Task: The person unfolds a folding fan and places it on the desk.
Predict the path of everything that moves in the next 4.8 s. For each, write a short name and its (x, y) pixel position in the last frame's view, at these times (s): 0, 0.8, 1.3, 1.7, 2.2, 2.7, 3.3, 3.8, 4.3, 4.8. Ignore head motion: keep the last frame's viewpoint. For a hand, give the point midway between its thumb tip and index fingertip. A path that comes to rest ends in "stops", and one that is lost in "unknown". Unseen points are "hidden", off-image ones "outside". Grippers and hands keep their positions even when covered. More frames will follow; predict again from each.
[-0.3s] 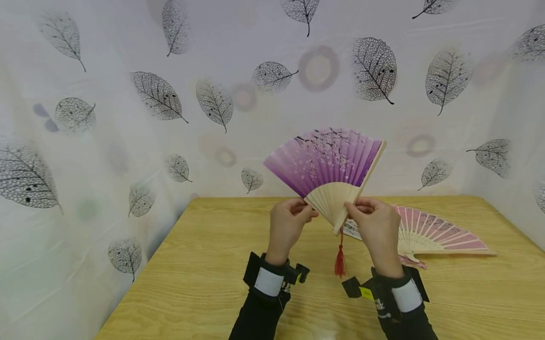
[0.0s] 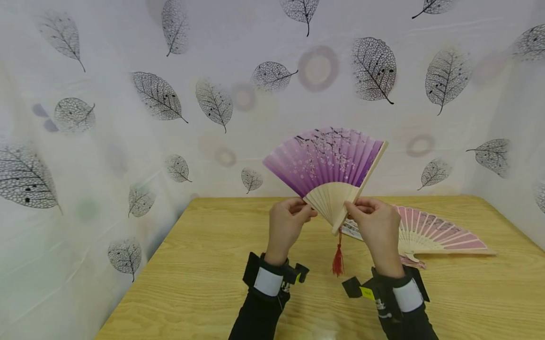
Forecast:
purple folding fan with red tassel: (329, 171) (329, 169) (329, 167) (329, 166) (329, 165) (328, 161) (324, 158) (323, 157) (321, 152) (314, 152)
left hand: (312, 205) (308, 202) (306, 201) (304, 200) (303, 200) (300, 197) (296, 195) (294, 195) (291, 192) (280, 191)

